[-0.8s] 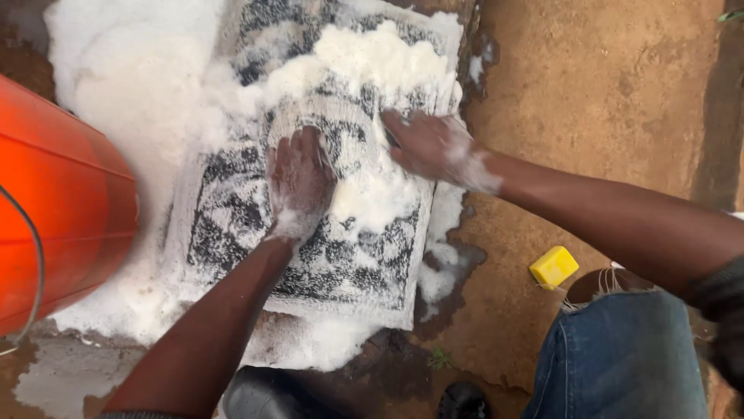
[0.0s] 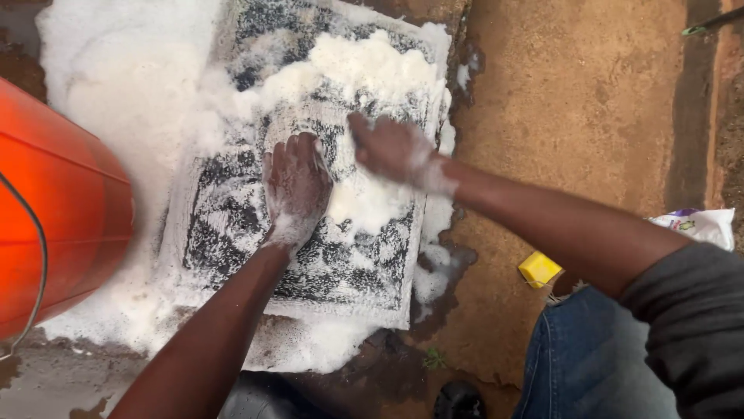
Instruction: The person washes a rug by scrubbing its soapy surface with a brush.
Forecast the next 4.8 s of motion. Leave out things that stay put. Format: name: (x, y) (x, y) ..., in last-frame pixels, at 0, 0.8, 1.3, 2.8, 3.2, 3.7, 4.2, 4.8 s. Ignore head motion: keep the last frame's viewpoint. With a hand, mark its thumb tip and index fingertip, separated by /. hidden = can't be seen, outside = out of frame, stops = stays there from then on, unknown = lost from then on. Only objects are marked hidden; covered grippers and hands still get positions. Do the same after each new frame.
dark scrubbing brush: (367, 140) (329, 119) (322, 83) (326, 118) (318, 170) (321, 151) (334, 116) (342, 118)
left hand: (311, 154)/(311, 142) (296, 147)/(293, 135) (286, 132)/(295, 131) (283, 143)/(289, 131) (295, 146)/(290, 136) (279, 143)/(289, 138) (286, 139)/(283, 134) (290, 149)/(286, 137)
right hand: (360, 142)/(355, 122) (325, 125)/(327, 118) (319, 102)/(318, 88) (319, 125)/(320, 112) (319, 173)/(317, 160) (317, 146)/(325, 146) (328, 121)/(332, 111) (336, 125)/(342, 120)

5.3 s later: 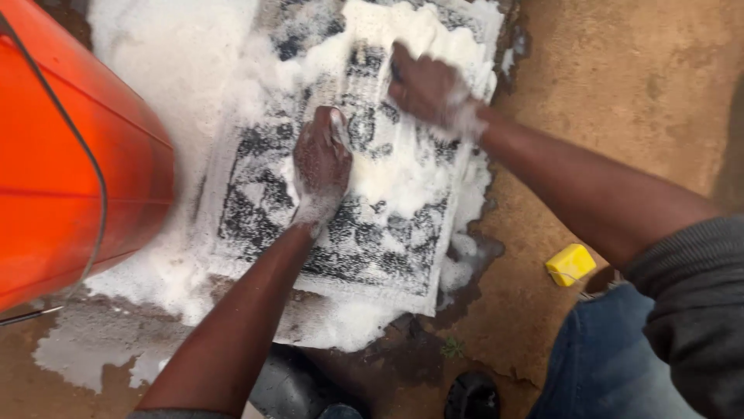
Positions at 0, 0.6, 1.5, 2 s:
dark scrubbing brush: (400, 74) (416, 108) (415, 154) (409, 165)
right hand: (397, 87)/(402, 81) (408, 116)/(413, 100) (407, 166)/(396, 127) (400, 168)/(408, 149)

